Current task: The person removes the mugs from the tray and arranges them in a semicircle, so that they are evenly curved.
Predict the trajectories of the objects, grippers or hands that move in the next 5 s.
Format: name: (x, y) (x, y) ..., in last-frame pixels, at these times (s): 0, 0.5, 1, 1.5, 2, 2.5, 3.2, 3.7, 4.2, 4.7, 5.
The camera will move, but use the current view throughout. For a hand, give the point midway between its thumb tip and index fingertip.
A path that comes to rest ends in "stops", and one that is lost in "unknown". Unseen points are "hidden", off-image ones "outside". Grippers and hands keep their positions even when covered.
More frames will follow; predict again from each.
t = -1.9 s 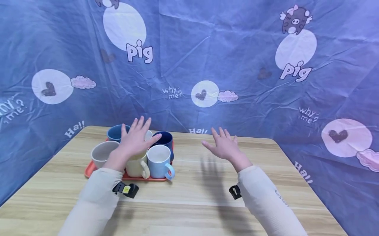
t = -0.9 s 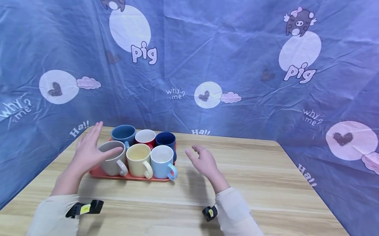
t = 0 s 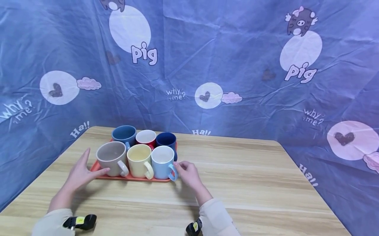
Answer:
light blue mug: (163, 163) (163, 163) (163, 163) (163, 163) (163, 162) (162, 162) (161, 163) (167, 162) (187, 157) (209, 155) (217, 152)
left hand: (98, 158) (100, 165) (103, 170) stops
right hand: (177, 166) (172, 170) (170, 170) (170, 169) (170, 170) (171, 170) (170, 172) (178, 171) (199, 168) (220, 165) (227, 161)

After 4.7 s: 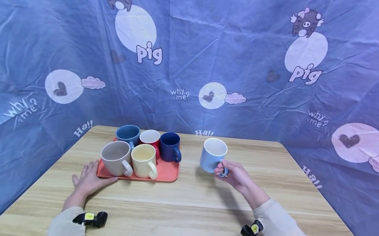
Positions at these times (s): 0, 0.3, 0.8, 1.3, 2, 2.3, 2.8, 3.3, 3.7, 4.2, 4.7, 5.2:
light blue mug: (214, 155) (222, 153) (233, 149) (243, 146) (248, 142) stops
right hand: (225, 165) (232, 162) (241, 157) (249, 152) (254, 148) (254, 148) (254, 148) (254, 148) (260, 148) (267, 146) (262, 137) (243, 134)

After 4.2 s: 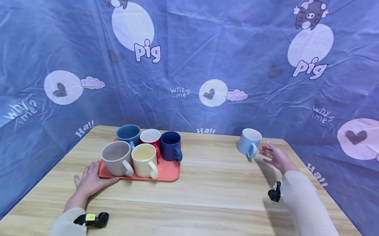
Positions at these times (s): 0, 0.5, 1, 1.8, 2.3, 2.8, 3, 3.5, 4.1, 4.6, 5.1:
right hand: (269, 144) (264, 135) (245, 132) (210, 141) (190, 153) (172, 158) (166, 161) (156, 163) (149, 168) stops

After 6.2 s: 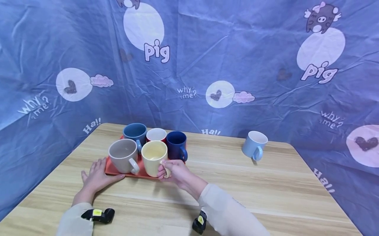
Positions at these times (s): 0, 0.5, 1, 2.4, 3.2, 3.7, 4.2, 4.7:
pale yellow mug: (155, 159) (167, 153) (191, 146) (238, 143) stops
right hand: (162, 168) (175, 163) (200, 156) (244, 149) stops

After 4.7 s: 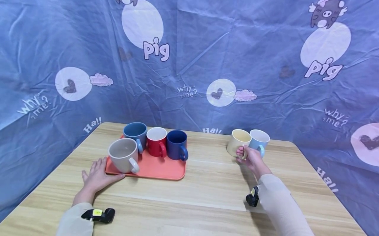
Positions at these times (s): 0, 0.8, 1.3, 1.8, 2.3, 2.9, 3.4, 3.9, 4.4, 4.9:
right hand: (247, 148) (249, 148) (258, 145) (251, 133) (227, 125) (200, 126) (178, 133) (153, 148) (139, 156) (133, 161)

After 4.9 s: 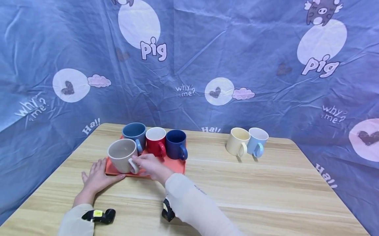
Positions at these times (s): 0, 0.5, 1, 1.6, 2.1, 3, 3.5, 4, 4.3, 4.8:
large gray mug: (123, 156) (123, 155) (124, 155) (122, 155) (119, 155) (144, 136) (172, 124) (194, 118) (210, 117) (238, 113)
right hand: (132, 161) (127, 165) (126, 165) (126, 166) (124, 165) (151, 146) (178, 133) (201, 125) (217, 123) (246, 119)

